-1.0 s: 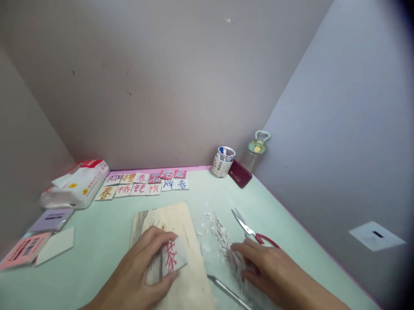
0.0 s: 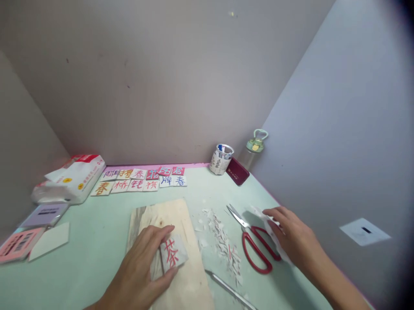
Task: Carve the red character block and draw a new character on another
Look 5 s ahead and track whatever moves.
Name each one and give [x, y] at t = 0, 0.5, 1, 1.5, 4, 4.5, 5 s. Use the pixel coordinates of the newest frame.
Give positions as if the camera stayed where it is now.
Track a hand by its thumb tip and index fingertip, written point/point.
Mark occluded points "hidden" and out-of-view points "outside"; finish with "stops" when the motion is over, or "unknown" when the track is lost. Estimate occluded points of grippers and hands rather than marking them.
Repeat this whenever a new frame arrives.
white tissue sheet: [273, 231] [284, 241] stops
small white marker cap: hidden hidden hidden hidden [214, 217] [214, 212] [214, 206]
left hand: [166, 258]/[172, 230] [167, 259]/[174, 231] [164, 262]/[177, 239] [163, 263]/[177, 239] unknown
right hand: [270, 220]/[262, 216] [227, 265]/[220, 268] [232, 184]/[232, 193] [221, 143]/[221, 144] [215, 216]/[211, 221] [218, 223]/[209, 215] [209, 250]/[202, 250]

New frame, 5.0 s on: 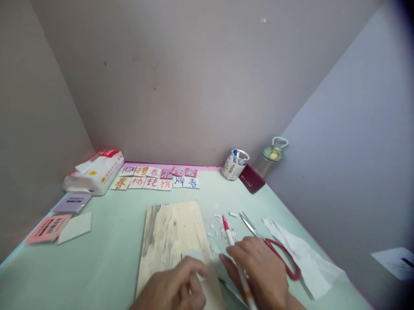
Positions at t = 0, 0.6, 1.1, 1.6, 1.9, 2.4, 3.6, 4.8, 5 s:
white marker with red tip: [239, 265] [241, 259] [233, 270] [229, 270] [222, 280] [224, 275] [223, 285] [229, 269] [227, 269]
right hand: [229, 259]/[222, 259] [220, 246]/[219, 245] [216, 256]/[213, 263] [215, 257]/[215, 267] [208, 269]/[208, 278] [211, 264]/[210, 274] [210, 272]/[210, 282] [216, 256]/[217, 268] [215, 258]/[214, 268]

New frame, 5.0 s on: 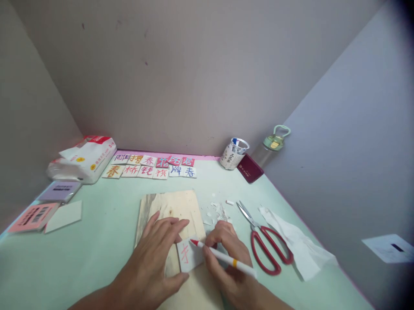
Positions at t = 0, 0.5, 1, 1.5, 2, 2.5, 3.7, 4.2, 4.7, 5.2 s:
white marker with red tip: [223, 257] [224, 262] [224, 256] [223, 264] [224, 258] [225, 270] [226, 261] [226, 266] [232, 261] [227, 258]
right hand: [211, 245]/[210, 256] [211, 249]/[211, 259] [213, 242]/[214, 255] [212, 250]/[210, 261] [212, 246]/[212, 258] [212, 255]/[212, 266] [214, 248]/[217, 262] [213, 253]/[217, 267] [218, 246]/[222, 262] [214, 245]/[218, 260]

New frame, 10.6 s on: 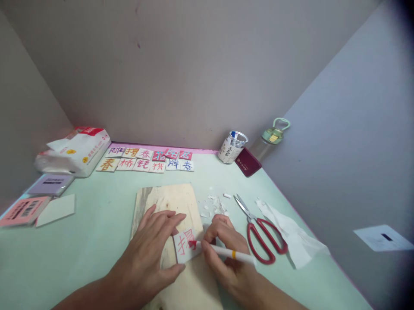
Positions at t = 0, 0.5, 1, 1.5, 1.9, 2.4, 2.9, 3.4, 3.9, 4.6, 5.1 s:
white marker with red tip: [222, 251] [220, 258] [222, 249] [226, 248] [221, 247] [222, 246] [218, 246] [219, 243] [221, 246] [220, 243] [214, 245]
right hand: [208, 238]/[212, 253] [205, 243]/[208, 257] [208, 236]/[212, 251] [211, 234]/[216, 251] [206, 235]/[210, 250] [207, 233]/[211, 247] [205, 235]/[206, 248] [206, 230]/[209, 244] [208, 233]/[212, 248] [207, 230]/[209, 245] [201, 236]/[201, 246]

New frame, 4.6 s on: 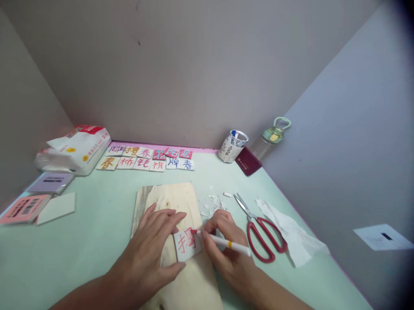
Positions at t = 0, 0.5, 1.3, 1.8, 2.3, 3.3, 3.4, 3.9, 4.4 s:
white marker with red tip: [221, 241] [214, 244] [216, 251] [215, 251] [213, 249] [216, 260] [215, 259] [225, 245] [273, 265]
left hand: [172, 253]/[185, 218] [172, 251]/[185, 218] [173, 251]/[185, 218] [173, 250]/[186, 217] [173, 250]/[186, 218] [176, 250]/[185, 217] [176, 250]/[185, 217] [172, 252]/[186, 218] [173, 249]/[179, 212]
right hand: [207, 229]/[210, 243] [202, 234]/[201, 244] [201, 240]/[203, 253] [202, 239]/[203, 253] [198, 240]/[199, 250] [201, 250]/[202, 263] [199, 249]/[201, 263] [209, 233]/[213, 248] [244, 246]/[234, 244]

